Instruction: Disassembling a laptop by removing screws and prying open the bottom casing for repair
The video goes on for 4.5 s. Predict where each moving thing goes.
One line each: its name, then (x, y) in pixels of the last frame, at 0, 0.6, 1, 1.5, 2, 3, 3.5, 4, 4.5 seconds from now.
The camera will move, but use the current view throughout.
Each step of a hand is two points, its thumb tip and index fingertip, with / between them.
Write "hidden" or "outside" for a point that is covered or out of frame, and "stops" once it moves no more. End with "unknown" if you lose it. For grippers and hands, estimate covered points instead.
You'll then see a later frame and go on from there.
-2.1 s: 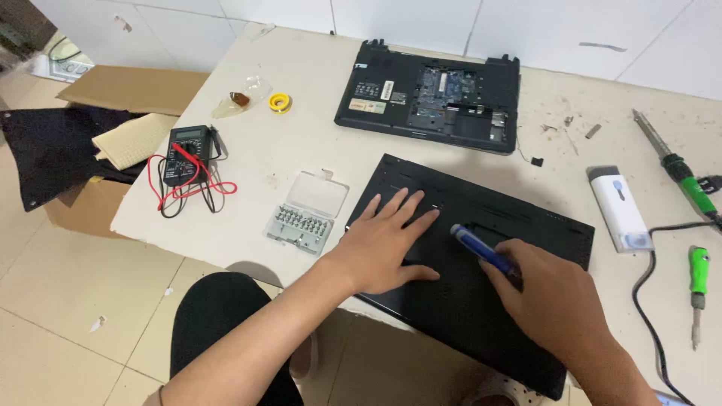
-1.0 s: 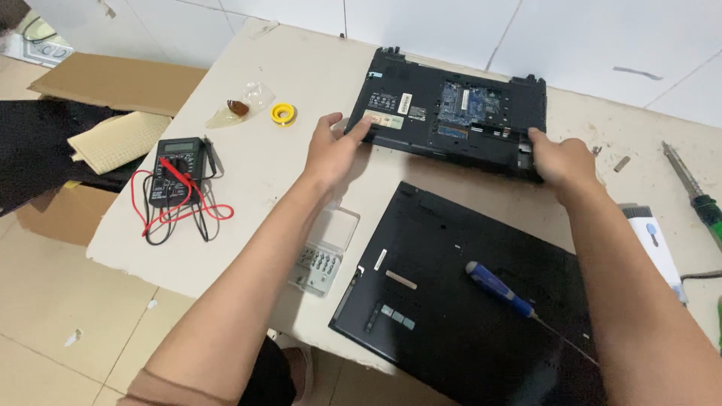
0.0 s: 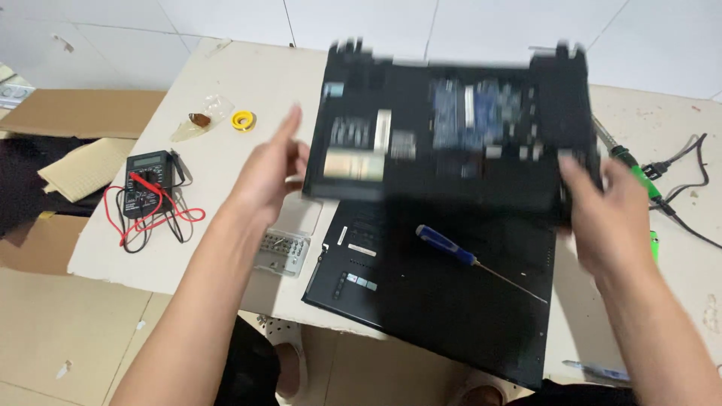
black laptop base with exposed circuit board: (451, 133) (466, 262) (460, 232) (461, 212) (451, 210) (428, 207) (441, 216) (433, 212) (433, 212)
left hand: (299, 107)/(302, 157) (363, 249)/(359, 268) (344, 203)/(355, 229) (321, 180)/(356, 200) (318, 177)/(348, 187) (318, 174)/(339, 164) (333, 181)/(346, 150) (283, 147)/(356, 137) (291, 143)/(345, 149)
right hand: (565, 158)/(567, 172) (572, 297)/(575, 309) (563, 272)/(570, 288) (569, 253)/(564, 257) (556, 241)/(564, 273) (535, 221)/(539, 236) (551, 206)/(553, 226) (548, 211)/(552, 230) (547, 211)/(562, 235)

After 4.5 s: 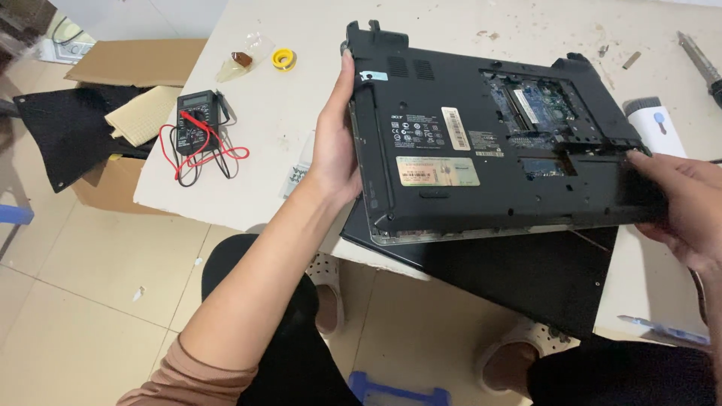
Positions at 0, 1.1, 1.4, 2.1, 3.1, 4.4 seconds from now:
black laptop base with exposed circuit board: (499, 141) (491, 134) (475, 129) (498, 153) (485, 162) (413, 178)
left hand: (348, 55)/(404, 66) (308, 46)/(390, 61) (284, 40)/(352, 38) (345, 50)/(390, 50) (362, 71)/(366, 93) (313, 81)/(302, 90)
right hand: (632, 154)/(649, 180) (622, 157)/(610, 165) (599, 161)/(589, 162) (627, 170)/(619, 133) (646, 145)/(589, 147) (543, 195)/(519, 227)

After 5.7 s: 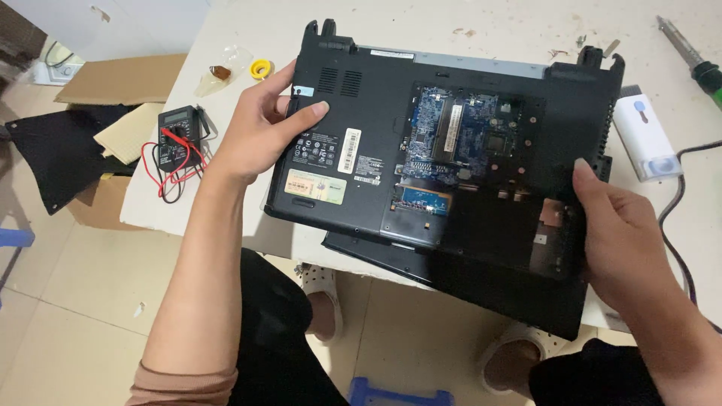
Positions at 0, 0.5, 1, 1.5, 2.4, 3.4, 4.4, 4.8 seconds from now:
black laptop base with exposed circuit board: (440, 160) (430, 160) (425, 160) (404, 175) (394, 38) (402, 38) (409, 47) (409, 47)
small black plastic part: (496, 73) (496, 73) (496, 73) (496, 73) hidden (543, 60) (531, 105) (578, 68)
left hand: (324, 107)/(325, 62) (313, 89)/(314, 88) (315, 86)/(309, 95) (298, 102)/(310, 107) (324, 38)/(312, 42) (371, 48)/(324, 23) (460, 104)/(469, 78) (411, 167)/(404, 146)
right hand: (580, 164)/(547, 201) (591, 161)/(573, 188) (570, 169)/(533, 187) (558, 151)/(544, 184) (485, 17)/(479, 42) (552, 54)/(564, 53) (545, 99)/(533, 119) (558, 108)/(597, 66)

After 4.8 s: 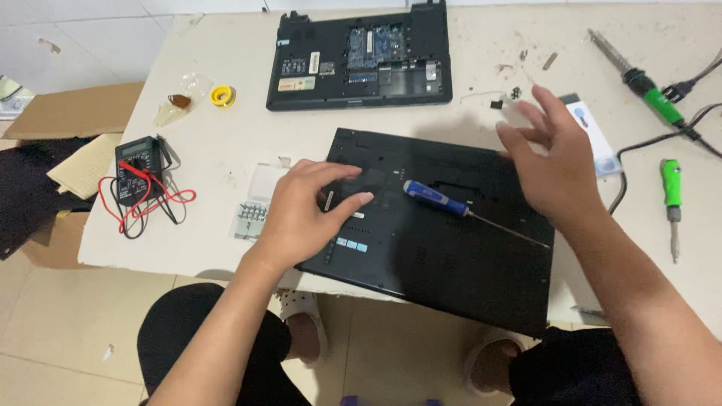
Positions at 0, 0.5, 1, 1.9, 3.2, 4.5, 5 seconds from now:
blue-handled screwdriver: (457, 209) (453, 187) outside (681, 248) (644, 238) (476, 201) (447, 197)
tiny silver screw: hidden hidden (550, 278) (550, 278) (496, 280) hidden hidden
left hand: (369, 196)/(361, 175) (447, 290)/(411, 186) (488, 328)/(500, 251) (492, 327)/(503, 246) (524, 300)/(509, 262) (263, 229)/(264, 238) (366, 283)/(332, 200)
right hand: (502, 130)/(533, 89) (448, 197)/(462, 183) (704, 185)/(714, 191) (668, 237)/(679, 235) (648, 222)/(641, 219) (491, 185)/(470, 200) (459, 177)/(459, 174)

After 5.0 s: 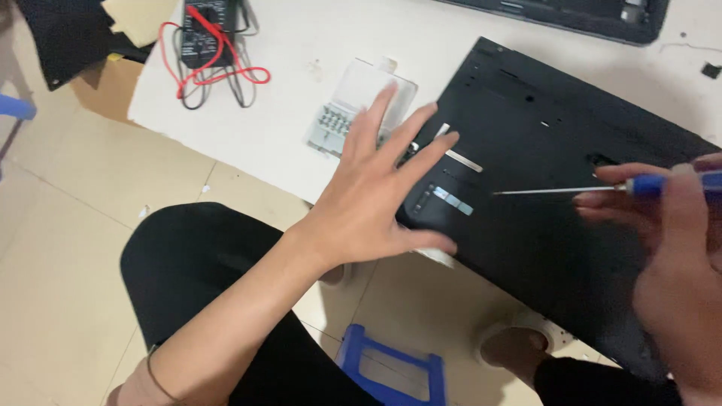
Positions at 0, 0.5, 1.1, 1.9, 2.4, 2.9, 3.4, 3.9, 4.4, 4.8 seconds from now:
black laptop with closed bottom casing: (558, 192) (558, 192) (558, 192) (558, 192) (558, 192) (562, 207) (576, 214) stops
blue-handled screwdriver: (643, 186) outside outside outside outside outside outside outside outside outside
left hand: (459, 254)/(457, 138) (486, 290)/(484, 140) (525, 315)/(582, 214) (556, 317)/(575, 220) (572, 262)/(558, 177) (528, 128)/(489, 65) (526, 99)/(477, 74) (515, 90)/(471, 81) (530, 89)/(491, 75) (532, 98)/(478, 85)
right hand: (681, 164)/(666, 157) outside outside outside outside outside outside outside outside outside

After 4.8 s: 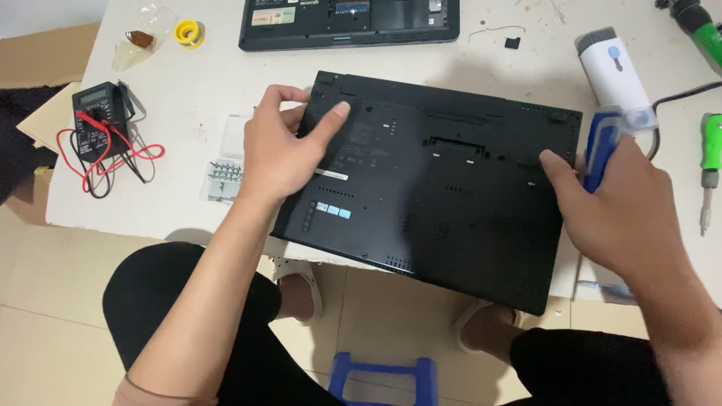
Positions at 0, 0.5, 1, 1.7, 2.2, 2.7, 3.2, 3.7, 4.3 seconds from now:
black laptop with closed bottom casing: (431, 189) (426, 182) (422, 179) (443, 156) (438, 115) (433, 114) (452, 113) (465, 146) (437, 199)
blue-handled screwdriver: (598, 164) (581, 134) (586, 128) (662, 103) (687, 47) (681, 49) (702, 54) (713, 40) (594, 104)
left hand: (342, 108)/(309, 109) (344, 94)/(302, 96) (327, 85)/(316, 106) (307, 66)/(310, 65) (267, 65)/(258, 48) (249, 54)/(252, 51) (252, 54)/(256, 44) (289, 73)/(299, 67) (323, 116)/(305, 147)
right hand: (550, 153)/(587, 181) (534, 123)/(598, 144) (531, 119)/(608, 133) (588, 77)/(622, 93) (613, 22)/(652, 37) (610, 20)/(646, 59) (622, 17)/(666, 57) (611, 18)/(668, 81) (550, 102)/(587, 136)

